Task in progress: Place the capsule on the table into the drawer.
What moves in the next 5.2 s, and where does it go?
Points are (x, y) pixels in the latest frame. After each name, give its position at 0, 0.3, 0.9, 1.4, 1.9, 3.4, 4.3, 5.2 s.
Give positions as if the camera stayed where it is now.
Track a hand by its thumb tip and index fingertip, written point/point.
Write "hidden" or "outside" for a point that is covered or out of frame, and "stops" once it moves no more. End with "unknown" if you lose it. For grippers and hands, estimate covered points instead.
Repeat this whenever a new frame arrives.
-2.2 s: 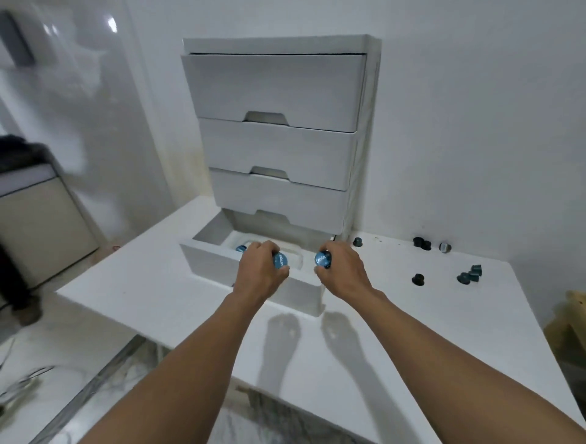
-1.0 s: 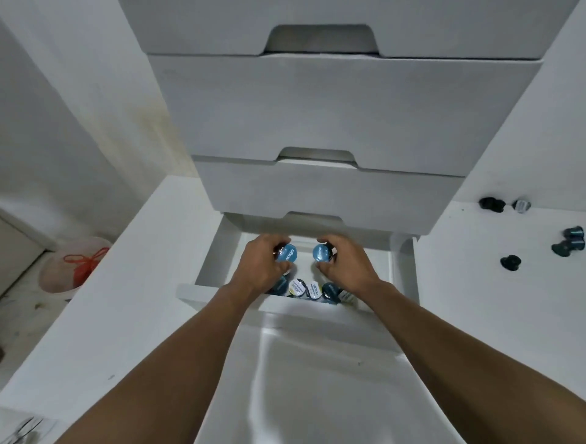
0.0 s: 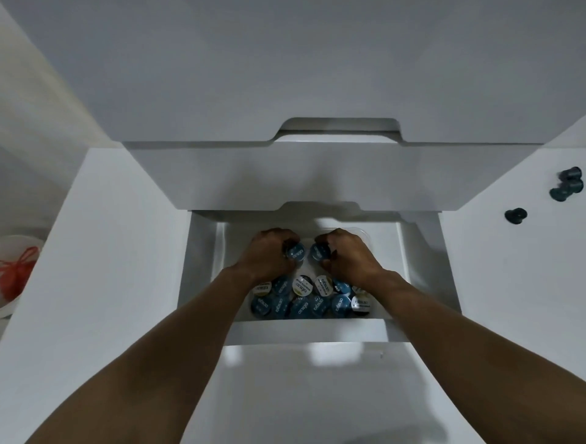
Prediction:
blue-lidded coffee capsule: (295, 251) (296, 255) (302, 265) stops
blue-lidded coffee capsule: (320, 251) (320, 254) (317, 265) stops
white-lidded coffee capsule: (416, 175) (416, 175) (416, 175) (416, 175) (416, 175) (416, 175) (416, 175) (484, 181)
blue-lidded coffee capsule: (516, 216) (516, 216) (516, 216) (516, 216) (516, 216) (516, 216) (500, 201) (511, 185)
left hand: (296, 261)/(298, 239) (299, 264)/(301, 244) (301, 264)/(304, 254) (292, 255)/(287, 234) (341, 285)/(322, 249) outside (456, 185)/(445, 175) (480, 187)/(480, 178)
right hand: (319, 259)/(316, 242) (318, 260)/(316, 240) (322, 265)/(316, 254) (329, 247)/(333, 231) (410, 270)/(413, 231) outside (512, 200)/(505, 202) (521, 190)/(510, 181)

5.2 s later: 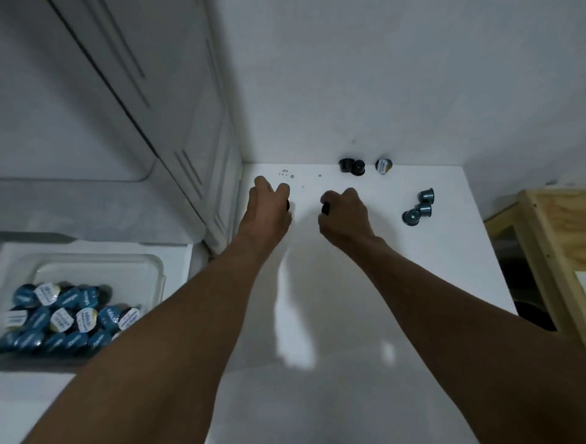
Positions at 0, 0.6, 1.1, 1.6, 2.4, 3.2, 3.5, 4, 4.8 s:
white-lidded coffee capsule: (287, 205) (262, 347) outside outside outside (79, 280) (98, 279) (105, 282) (110, 294)
blue-lidded coffee capsule: (325, 209) (383, 341) outside outside (52, 299) (122, 281) (129, 280) (130, 285) (129, 296)
left hand: (280, 211)/(280, 201) (274, 361)/(251, 335) outside outside outside (75, 294)/(86, 267) (93, 295)/(103, 265) (99, 291)/(113, 268) (100, 287)/(117, 275)
right hand: (328, 216)/(324, 205) (372, 345)/(393, 342) outside outside (45, 319)/(37, 296) (108, 296)/(119, 268) (116, 294)/(126, 271) (118, 293)/(125, 281) (120, 298)/(128, 290)

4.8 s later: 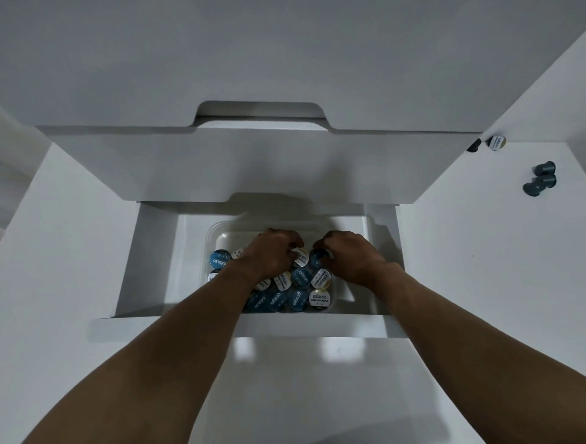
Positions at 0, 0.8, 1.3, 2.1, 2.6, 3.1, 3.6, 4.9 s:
blue-lidded coffee capsule: (532, 189) (532, 189) (532, 189) (532, 189) (532, 189) (532, 189) (532, 189) outside
blue-lidded coffee capsule: (546, 181) (546, 181) (546, 181) (546, 181) (546, 181) (546, 181) (546, 181) outside
left hand: (294, 250)/(302, 241) (288, 249)/(287, 229) (288, 260)/(274, 227) outside outside outside (566, 191)/(554, 174) outside
right hand: (321, 258)/(317, 253) (328, 241)/(328, 233) (377, 255)/(382, 230) outside outside outside outside/(581, 168) outside

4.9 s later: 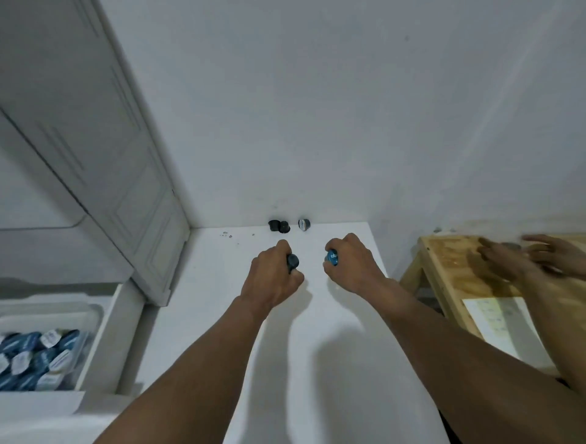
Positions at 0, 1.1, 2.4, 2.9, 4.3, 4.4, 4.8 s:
blue-lidded coffee capsule: (292, 262) outside outside outside hidden hidden outside
blue-lidded coffee capsule: (332, 257) outside outside (9, 317) stops
left hand: (292, 269)/(289, 262) outside outside outside outside outside outside
right hand: (326, 261)/(327, 250) outside outside outside outside/(2, 315) outside/(4, 316) outside/(6, 310)

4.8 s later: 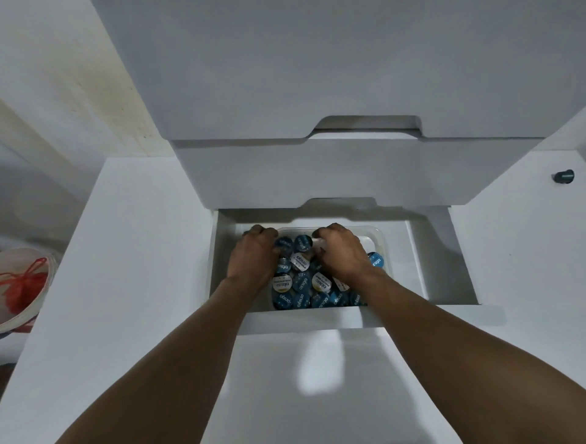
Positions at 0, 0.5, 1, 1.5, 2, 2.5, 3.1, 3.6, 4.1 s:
dark coffee capsule with blue lid: (486, 153) (486, 153) (486, 153) (486, 153) (486, 153) (487, 152) (473, 161) (555, 149) outside
dark coffee capsule with blue lid: (494, 155) (494, 155) (494, 155) (494, 155) (494, 155) (494, 155) (494, 162) (575, 150) outside
left hand: (279, 245)/(277, 240) (383, 253)/(366, 229) outside outside (532, 157)/(524, 150) (495, 145)/(482, 143) (488, 160)/(475, 149) (585, 152)/(571, 139) outside
right hand: (318, 245)/(314, 233) (419, 242)/(423, 223) outside outside (577, 168)/(569, 162) (509, 152)/(504, 147) (503, 157)/(500, 149) outside outside

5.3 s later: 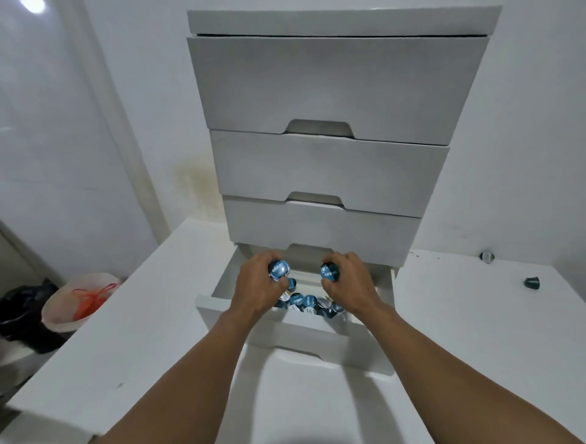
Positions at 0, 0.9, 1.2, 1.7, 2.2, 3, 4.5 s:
dark coffee capsule with blue lid: (279, 270) (303, 282) (304, 287) (304, 290) (302, 290) hidden (415, 302)
dark coffee capsule with blue lid: (330, 272) (320, 283) (318, 285) (317, 290) (312, 288) stops
left hand: (286, 282)/(286, 265) (303, 284)/(304, 270) (303, 286)/(304, 276) (297, 285)/(303, 282) (294, 283)/(300, 278) (309, 263)/(305, 255) outside
right hand: (324, 280)/(323, 263) (317, 287)/(319, 276) (316, 286)/(319, 281) (321, 290)/(317, 285) (313, 287)/(312, 282) (351, 267)/(358, 261) outside

